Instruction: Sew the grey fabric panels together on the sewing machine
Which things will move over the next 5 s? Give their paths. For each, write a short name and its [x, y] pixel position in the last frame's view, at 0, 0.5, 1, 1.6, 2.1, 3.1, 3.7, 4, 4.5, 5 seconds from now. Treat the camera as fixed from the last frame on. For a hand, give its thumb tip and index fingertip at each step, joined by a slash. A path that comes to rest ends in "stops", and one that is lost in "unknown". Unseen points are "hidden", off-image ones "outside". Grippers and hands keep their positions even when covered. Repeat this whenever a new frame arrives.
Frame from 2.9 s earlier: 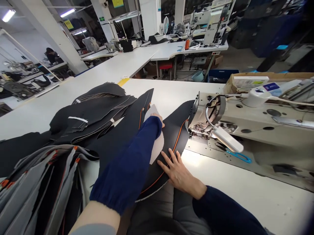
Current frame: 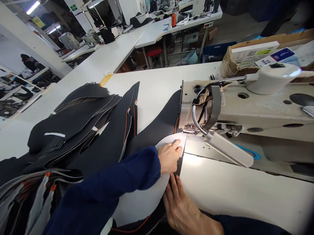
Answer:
black fabric panel with orange piping: [155, 132] [154, 130] [151, 135] [151, 129] [150, 124] [153, 116] [151, 114] [150, 113] [150, 110] [146, 111]
light grey fabric panel: [145, 196] [146, 195] [159, 156] [161, 144] [164, 138] [167, 131] [167, 128] [168, 123] [168, 121] [166, 117]
left hand: [174, 161]/[180, 149] [175, 166]/[181, 153] [176, 170]/[180, 153] [177, 167]/[180, 152] [178, 161]/[180, 152] [176, 156]/[177, 151] [177, 155]/[179, 151] [181, 149]/[180, 149] [176, 153]/[176, 153] [181, 144]/[180, 147]
right hand: [164, 204]/[162, 188] [166, 209]/[165, 192] [168, 210]/[168, 191] [174, 190]/[171, 177] [171, 199]/[166, 181] [175, 177]/[171, 171] [175, 176]/[171, 177] [173, 169]/[171, 166] [173, 169]/[168, 166] [176, 163]/[171, 157]

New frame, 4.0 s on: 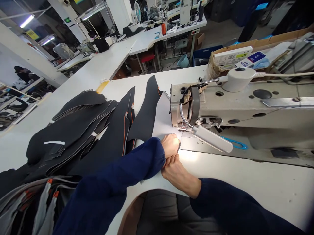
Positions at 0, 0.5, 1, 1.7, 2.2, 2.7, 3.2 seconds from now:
light grey fabric panel: [163, 123] [163, 120] [161, 118] [161, 117] [161, 116] stops
left hand: [177, 146]/[176, 146] [173, 150]/[173, 150] [177, 141]/[176, 144] [174, 148]/[175, 147] [168, 151]/[173, 145] [173, 142]/[176, 138] [175, 146]/[177, 143]
right hand: [171, 165]/[169, 162] [171, 165]/[166, 163] [173, 159]/[169, 154] [174, 161]/[170, 152] [177, 154]/[174, 147] [180, 150]/[176, 143] [185, 147]/[183, 148]

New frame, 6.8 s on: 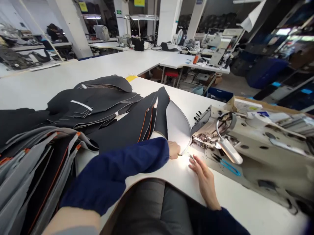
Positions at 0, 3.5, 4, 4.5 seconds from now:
black fabric panel with orange piping: [125, 127] [161, 146] [141, 146] [151, 138]
right hand: [196, 163]/[194, 157] [173, 163]/[162, 156] [160, 154]/[146, 147] [166, 173]/[159, 164]

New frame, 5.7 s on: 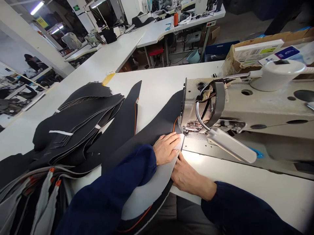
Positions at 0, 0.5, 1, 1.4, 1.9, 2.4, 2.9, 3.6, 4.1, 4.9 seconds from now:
black fabric panel with orange piping: [145, 138] [148, 136] [147, 137] [147, 140] [145, 141] [148, 134] [150, 128] [153, 117] [153, 114] [151, 110]
light grey fabric panel: [155, 183] [159, 181] [161, 181] [158, 168] [163, 152] [166, 143] [168, 136] [170, 129] [169, 127] [170, 119]
left hand: [178, 150]/[182, 140] [184, 145]/[187, 136] [185, 151]/[187, 136] [173, 178]/[181, 156] [178, 170]/[182, 152] [180, 163]/[183, 148] [182, 154]/[183, 146] [179, 152]/[182, 144] [180, 152]/[182, 148] [181, 146]/[182, 145]
right hand: [171, 175]/[169, 172] [177, 171]/[169, 165] [178, 173]/[173, 169] [168, 211]/[163, 191] [171, 208]/[167, 190] [179, 189]/[173, 176] [179, 186]/[173, 174] [176, 180]/[170, 168] [180, 174]/[176, 175] [175, 166]/[172, 163]

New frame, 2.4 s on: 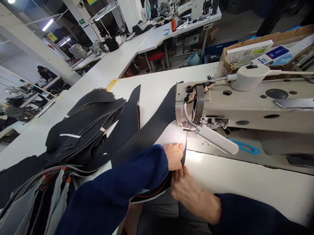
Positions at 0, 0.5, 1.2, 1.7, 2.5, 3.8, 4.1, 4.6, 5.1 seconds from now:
black fabric panel with orange piping: [147, 134] [150, 128] [152, 119] [152, 115] [150, 112] [147, 113] stops
light grey fabric panel: [164, 142] [167, 135] [168, 129] [167, 127] [167, 119] [164, 113] stops
left hand: [178, 160]/[181, 146] [180, 152]/[181, 145] [177, 150]/[179, 143] [178, 150]/[180, 147] [178, 145]/[180, 144] [176, 145]/[181, 140] [174, 150]/[179, 142] [176, 145]/[179, 142] [177, 145]/[179, 142]
right hand: [177, 185]/[172, 173] [177, 182]/[171, 171] [174, 177]/[169, 165] [178, 171]/[174, 171] [174, 163]/[170, 161] [171, 155]/[175, 146] [174, 151]/[177, 143] [187, 150]/[182, 146] [186, 149]/[183, 148]

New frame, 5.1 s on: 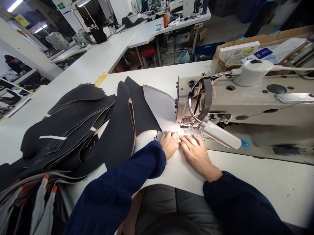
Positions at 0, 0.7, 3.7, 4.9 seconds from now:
light grey fabric panel: [162, 110] [160, 103] hidden hidden
left hand: [175, 141]/[176, 139] [180, 133]/[179, 134] [49, 143]/[45, 143] [63, 113]/[58, 114]

